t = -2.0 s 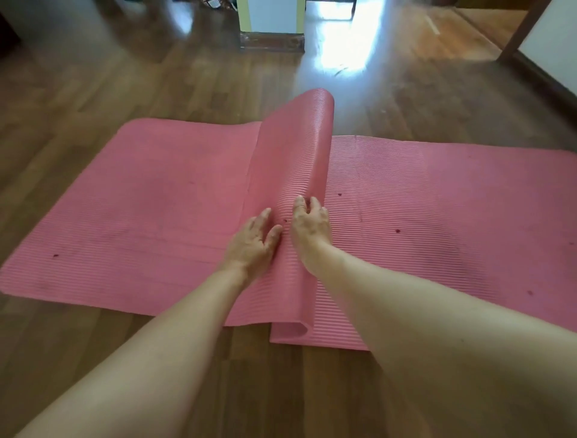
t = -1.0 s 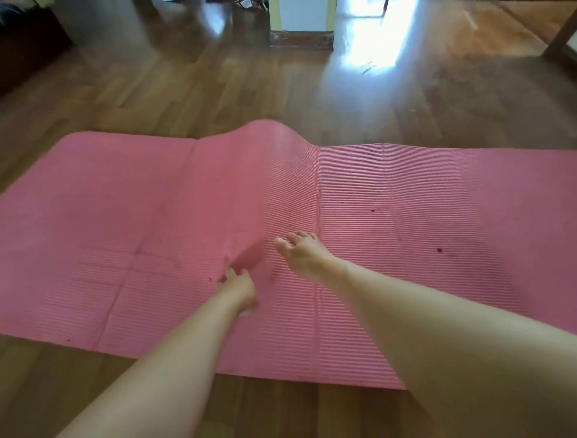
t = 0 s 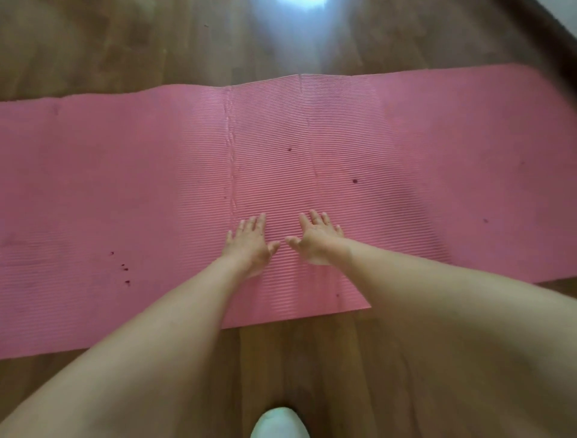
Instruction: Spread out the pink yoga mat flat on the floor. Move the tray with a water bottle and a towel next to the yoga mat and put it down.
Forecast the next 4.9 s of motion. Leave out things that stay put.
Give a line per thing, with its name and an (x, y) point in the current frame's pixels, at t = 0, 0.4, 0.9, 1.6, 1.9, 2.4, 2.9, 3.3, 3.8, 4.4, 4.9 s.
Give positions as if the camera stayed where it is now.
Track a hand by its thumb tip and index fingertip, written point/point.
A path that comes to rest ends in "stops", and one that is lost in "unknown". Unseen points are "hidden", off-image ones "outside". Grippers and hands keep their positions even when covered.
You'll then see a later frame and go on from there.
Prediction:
left hand: (277, 240)/(259, 209) (294, 250)/(275, 211) (309, 228)/(292, 192) (321, 213)/(299, 177) (319, 209)/(300, 175) (321, 194)/(302, 162) (333, 177)/(313, 142) (367, 80)/(335, 37) unknown
right hand: (287, 236)/(303, 210) (326, 247)/(334, 216) (345, 224)/(352, 199) (337, 213)/(347, 182) (338, 210)/(346, 179) (341, 197)/(351, 171) (353, 173)/(365, 143) (403, 68)/(412, 32) unknown

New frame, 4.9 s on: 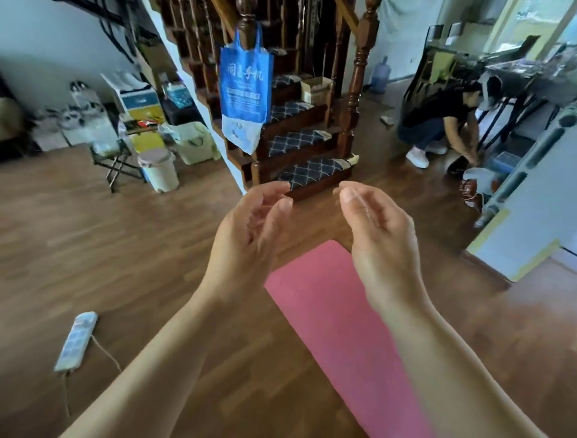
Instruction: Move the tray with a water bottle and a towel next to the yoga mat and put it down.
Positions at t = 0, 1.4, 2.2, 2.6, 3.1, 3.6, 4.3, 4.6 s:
left hand: (288, 198)/(294, 187) (68, 43)/(79, 47) (167, 34)/(175, 39) (120, 41)/(123, 47) outside outside outside outside
right hand: (346, 191)/(333, 187) (105, 48)/(105, 56) (177, 40)/(178, 44) (107, 49)/(115, 53) outside outside outside outside

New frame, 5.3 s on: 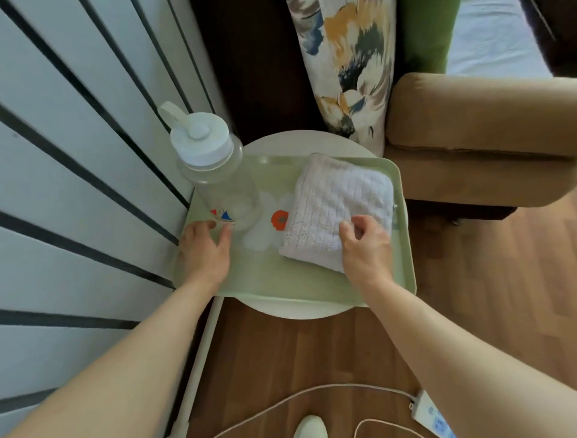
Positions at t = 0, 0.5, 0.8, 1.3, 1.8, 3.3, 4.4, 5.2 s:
light green tray with flower print: (290, 229) (291, 229) (292, 228) (312, 233) (310, 238) hidden hidden hidden
clear water bottle with white lid: (216, 176) (216, 176) (216, 178) (243, 186) (235, 189) hidden hidden hidden
folded white towel: (338, 212) (343, 215) (353, 217) (375, 222) (372, 226) hidden hidden hidden
left hand: (226, 222)/(213, 222) (217, 227)/(207, 214) (215, 233)/(203, 217) (221, 226)/(203, 211) (212, 209)/(203, 219) unknown
right hand: (345, 218)/(350, 215) (369, 227)/(400, 218) (387, 229)/(409, 214) (412, 234)/(429, 221) (396, 246)/(425, 227) unknown

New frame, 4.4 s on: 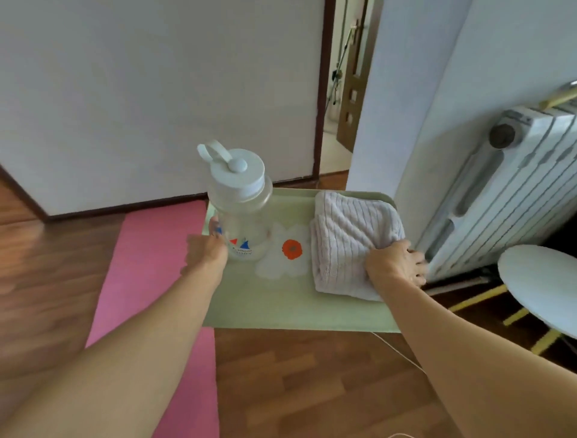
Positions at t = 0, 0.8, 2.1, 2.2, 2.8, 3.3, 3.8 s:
light green tray with flower print: (301, 257) (233, 187) (239, 243) (240, 247) stops
clear water bottle with white lid: (241, 207) (188, 171) (217, 233) (218, 237) stops
folded white towel: (355, 245) (265, 178) (256, 236) (257, 241) (255, 247) (253, 246) (251, 242)
left hand: (209, 229)/(203, 242) (171, 181)/(154, 199) (209, 239)/(203, 248) (211, 243)/(206, 251) (211, 248)/(208, 256) (211, 250)/(209, 252) (214, 248)/(211, 245)
right hand: (380, 260)/(399, 250) (279, 180)/(293, 172) (264, 238)/(269, 234) (264, 242)/(270, 239) (262, 249)/(267, 245) (261, 247)/(268, 240) (245, 242)/(248, 237)

